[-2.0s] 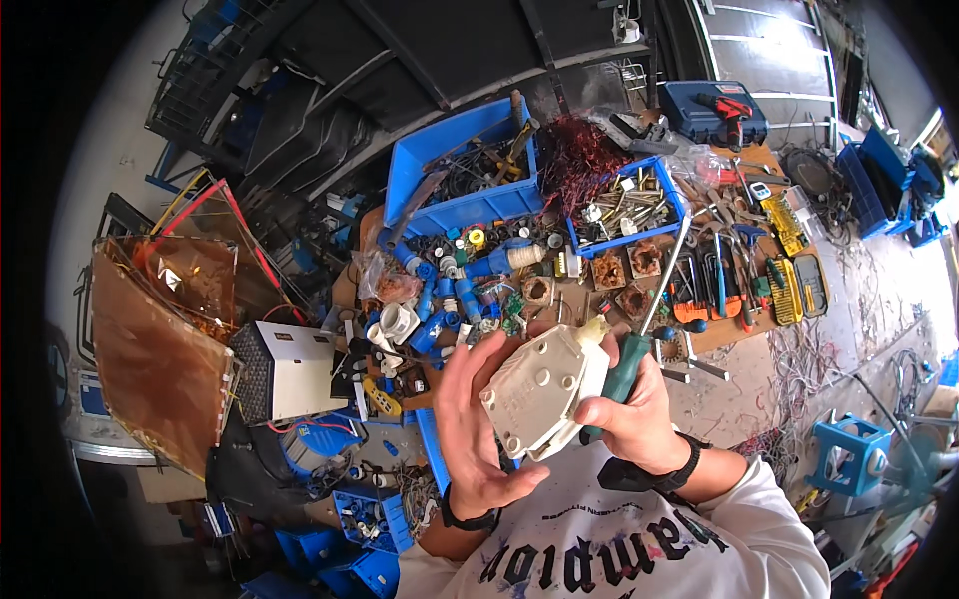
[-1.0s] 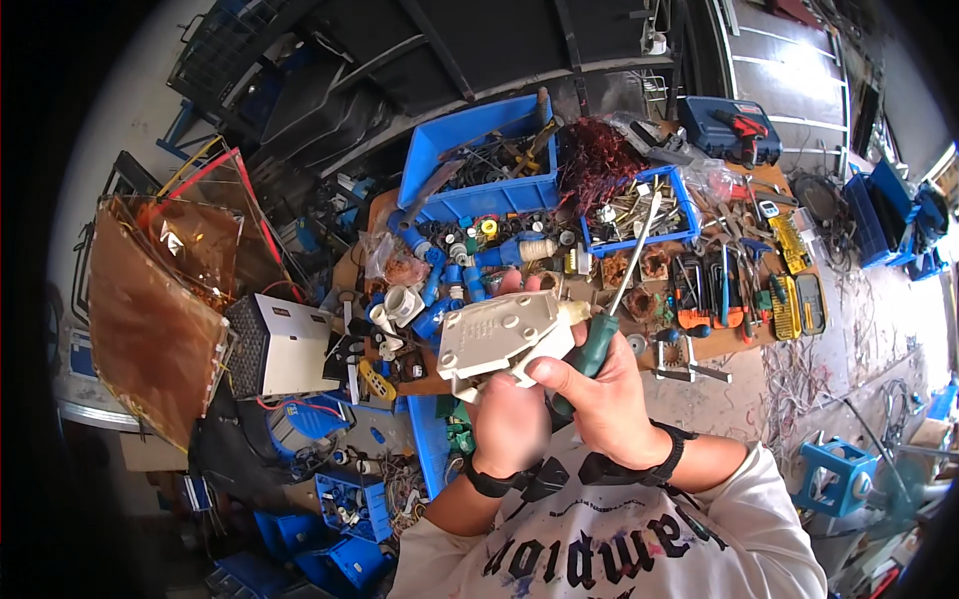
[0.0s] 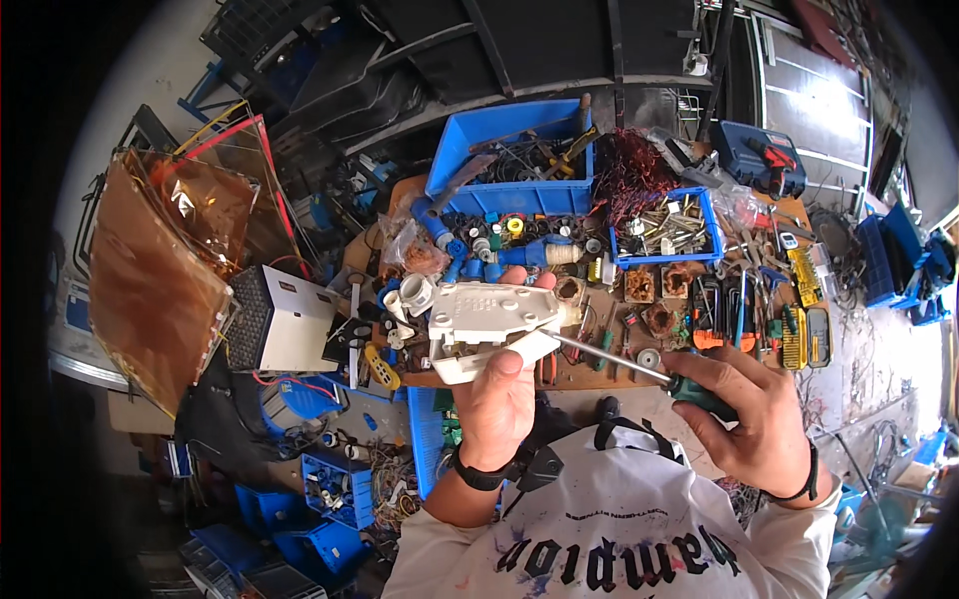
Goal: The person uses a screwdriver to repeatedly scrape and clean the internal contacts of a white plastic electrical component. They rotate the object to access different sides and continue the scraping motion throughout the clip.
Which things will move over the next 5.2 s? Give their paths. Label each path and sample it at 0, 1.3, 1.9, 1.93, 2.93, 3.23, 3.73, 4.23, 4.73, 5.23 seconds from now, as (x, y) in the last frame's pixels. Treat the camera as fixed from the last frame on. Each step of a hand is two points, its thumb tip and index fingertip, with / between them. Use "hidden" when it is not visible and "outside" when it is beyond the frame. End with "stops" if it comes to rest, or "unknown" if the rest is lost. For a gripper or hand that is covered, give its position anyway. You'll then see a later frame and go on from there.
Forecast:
white plastic electrical housing: (493, 329) (480, 328) (484, 313) (484, 313) (477, 318) (493, 313) (479, 311) (484, 302) (493, 301) (500, 309)
green-handled screwdriver: (647, 373) (626, 355) (620, 354) (620, 354) (620, 351) (617, 350) (609, 347) (637, 344) (650, 346) (658, 351)
left hand: (502, 358)/(480, 270) (516, 330)/(464, 278) (499, 316)/(457, 274) (499, 315)/(458, 273) (482, 317)/(472, 277) (502, 314)/(491, 279) (474, 312)/(492, 273) (446, 324)/(491, 270) (457, 310)/(502, 263) (478, 315)/(498, 270)
right hand: (682, 411)/(677, 362) (676, 398)/(660, 345) (639, 384)/(630, 351) (636, 384)/(627, 352) (672, 393)/(643, 332) (663, 392)/(634, 342) (625, 374)/(611, 353) (687, 376)/(659, 339) (713, 397)/(677, 338) (712, 399)/(669, 341)

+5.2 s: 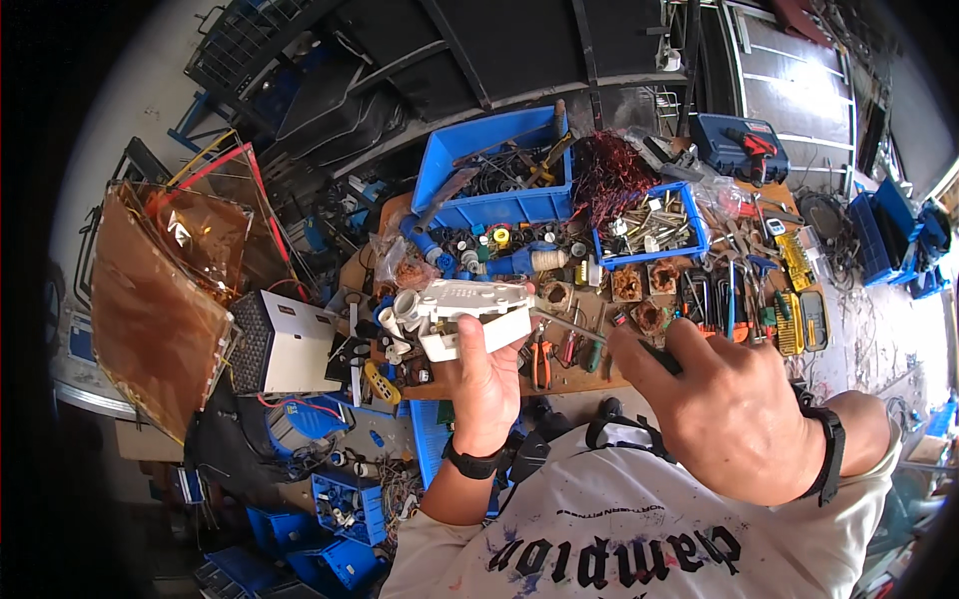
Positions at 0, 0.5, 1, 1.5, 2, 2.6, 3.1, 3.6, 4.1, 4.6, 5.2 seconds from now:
white plastic electrical housing: (472, 316) (463, 311) (468, 300) (441, 313) (429, 317) (423, 313) (418, 308) (418, 327) (434, 335) (419, 345) (409, 342)
green-handled screwdriver: (617, 344) (586, 343) (576, 336) (559, 347) (547, 360) (549, 360) (541, 352) (561, 379) (589, 398) (602, 412) (570, 391)
small yellowish cable sleeve: hidden hidden (519, 289) (503, 297) (492, 306) (488, 308) (478, 295) (489, 317) (467, 345) (488, 359) (481, 354)
left hand: (448, 323)/(469, 280) (435, 315)/(465, 277) (444, 301)/(474, 273) (403, 325)/(431, 279) (412, 353)/(429, 287) (464, 329)/(431, 284) (424, 323)/(438, 274) (419, 345)/(428, 291) (380, 349)/(451, 299) (393, 376)/(448, 307) (375, 379)/(436, 299)
right hand: (679, 388)/(626, 334) (612, 374)/(601, 336) (584, 362)/(575, 332) (589, 384)/(572, 343) (581, 397)/(564, 354) (568, 393)/(556, 365) (569, 363)/(539, 357) (591, 425)/(580, 374) (621, 442)/(607, 399) (640, 452)/(620, 407) (601, 427)/(587, 388)

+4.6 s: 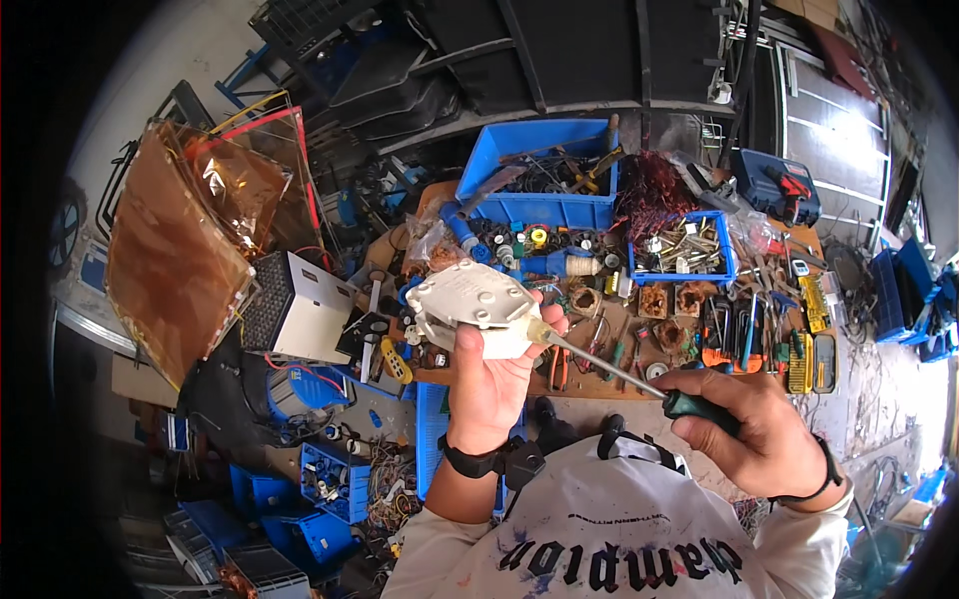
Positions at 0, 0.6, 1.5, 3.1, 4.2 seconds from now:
white plastic electrical housing: (475, 307) (467, 302) (482, 280) (540, 324) (501, 321)
green-handled screwdriver: (647, 388) (613, 371) (583, 346) (609, 271) (623, 315)
small yellowish cable sleeve: (539, 331) (535, 324) (530, 288) (595, 330) hidden
left hand: (447, 331)/(505, 279) (430, 330)/(495, 268) (432, 286)/(505, 249) (475, 303)/(564, 290) (442, 304)/(536, 301)
right hand: (678, 430)/(664, 386) (639, 408)/(629, 371) (609, 366)/(578, 364) (592, 339)/(586, 320) (651, 345)/(647, 306)

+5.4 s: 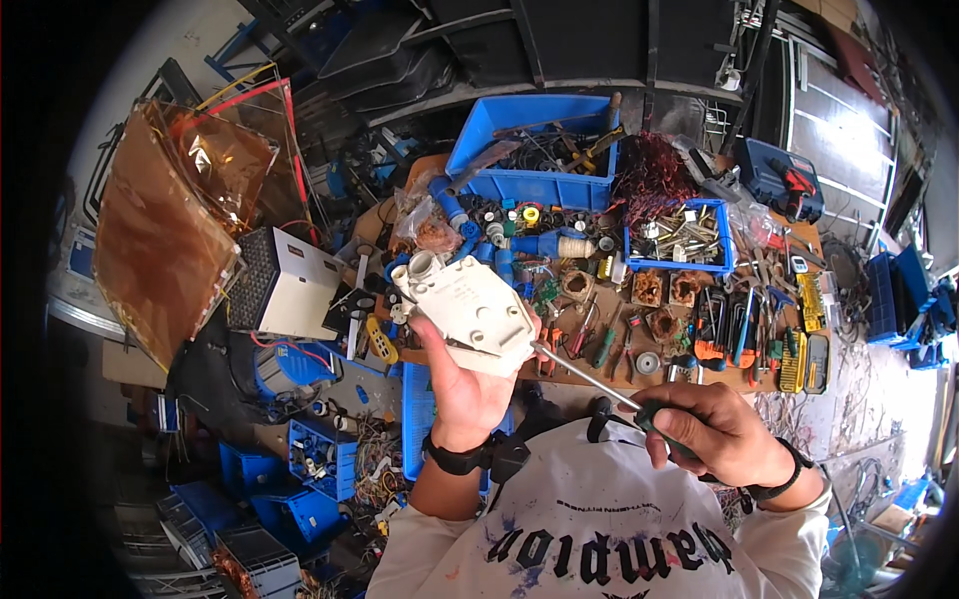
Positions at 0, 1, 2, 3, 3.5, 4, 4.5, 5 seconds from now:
white plastic electrical housing: (474, 314) (465, 301) (486, 308) (490, 312) (484, 305) (497, 294) (478, 302) (466, 285)
green-handled screwdriver: (622, 400) (612, 391) (650, 382) (661, 375) (650, 366) (649, 353) (620, 346) (585, 335)
left hand: (397, 320)/(489, 278) (382, 314)/(508, 269) (409, 305)/(513, 279) (411, 313)/(509, 277) (415, 309)/(498, 269) (428, 285)/(514, 257) (421, 318)/(478, 254) (413, 314)/(461, 240)
right hand: (656, 415)/(632, 411) (646, 411)/(620, 402) (678, 416)/(675, 371) (699, 413)/(691, 367) (672, 402)/(670, 359) (674, 391)/(672, 341) (645, 384)/(649, 332) (595, 374)/(606, 333)

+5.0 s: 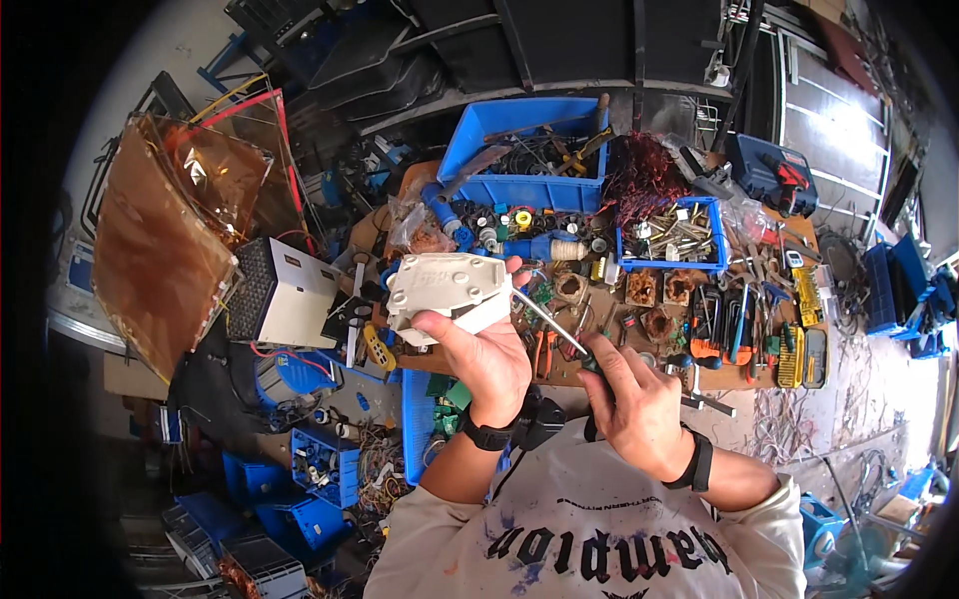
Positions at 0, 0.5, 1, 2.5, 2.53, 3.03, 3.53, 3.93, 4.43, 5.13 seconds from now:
white plastic electrical housing: (451, 295) (441, 279) (437, 259) (513, 303) (516, 305) (453, 292) (468, 290) (464, 291) (473, 283) (438, 321)
green-handled screwdriver: (571, 340) (581, 336) (560, 322) (551, 291) (554, 281) (576, 351) (578, 354) (562, 356) (571, 349) (533, 276)
left hand: (399, 325)/(445, 250) (343, 308)/(397, 231) (364, 273)/(400, 221) (449, 285)/(491, 266) (470, 292)/(510, 276) (399, 279)/(448, 253) (403, 281)/(458, 246) (398, 282)/(453, 247) (400, 272)/(453, 241) (399, 345)/(410, 271)
right hand: (582, 378)/(591, 338) (597, 372)/(597, 335) (571, 356)/(572, 327) (550, 327)/(542, 310) (552, 308)/(544, 291) (588, 381)/(587, 355) (589, 381)/(593, 354) (574, 378)/(564, 364) (588, 362)/(567, 366) (498, 357)/(532, 310)

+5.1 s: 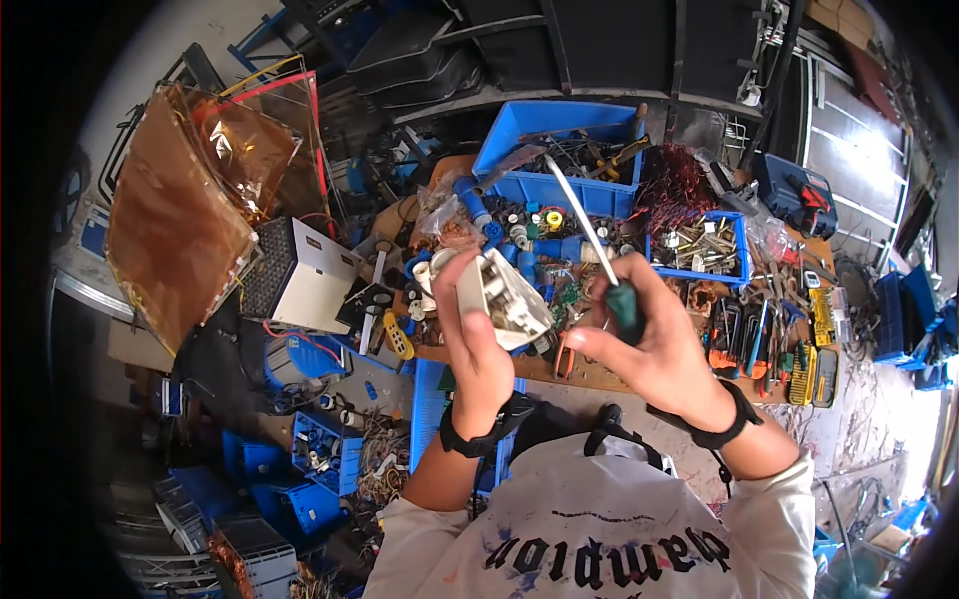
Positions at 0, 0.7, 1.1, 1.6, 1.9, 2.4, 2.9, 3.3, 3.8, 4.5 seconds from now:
white plastic electrical housing: (502, 299) (403, 332) (411, 316) (403, 323) (408, 333) (408, 322) (420, 306) (428, 307) (431, 299) (373, 288)
green-handled screwdriver: (604, 262) (418, 289) (422, 278) (410, 299) (418, 300) (450, 277) (453, 284) (454, 294) (458, 289) (459, 358)
left hand: (467, 318)/(471, 249) (452, 383)/(390, 289) (446, 368)/(410, 278) (398, 369)/(437, 271) (416, 381)/(425, 277) (450, 375)/(385, 263) (431, 369)/(398, 261) (453, 361)/(432, 276) (455, 350)/(433, 270) (417, 328)/(361, 261)
right hand: (566, 338)/(597, 296) (403, 341)/(437, 305) (409, 327)/(439, 296) (414, 357)/(415, 299) (425, 369)/(427, 308) (414, 374)/(450, 291) (427, 334)/(455, 286) (438, 341)/(451, 290) (440, 333)/(461, 283) (488, 398)/(460, 348)

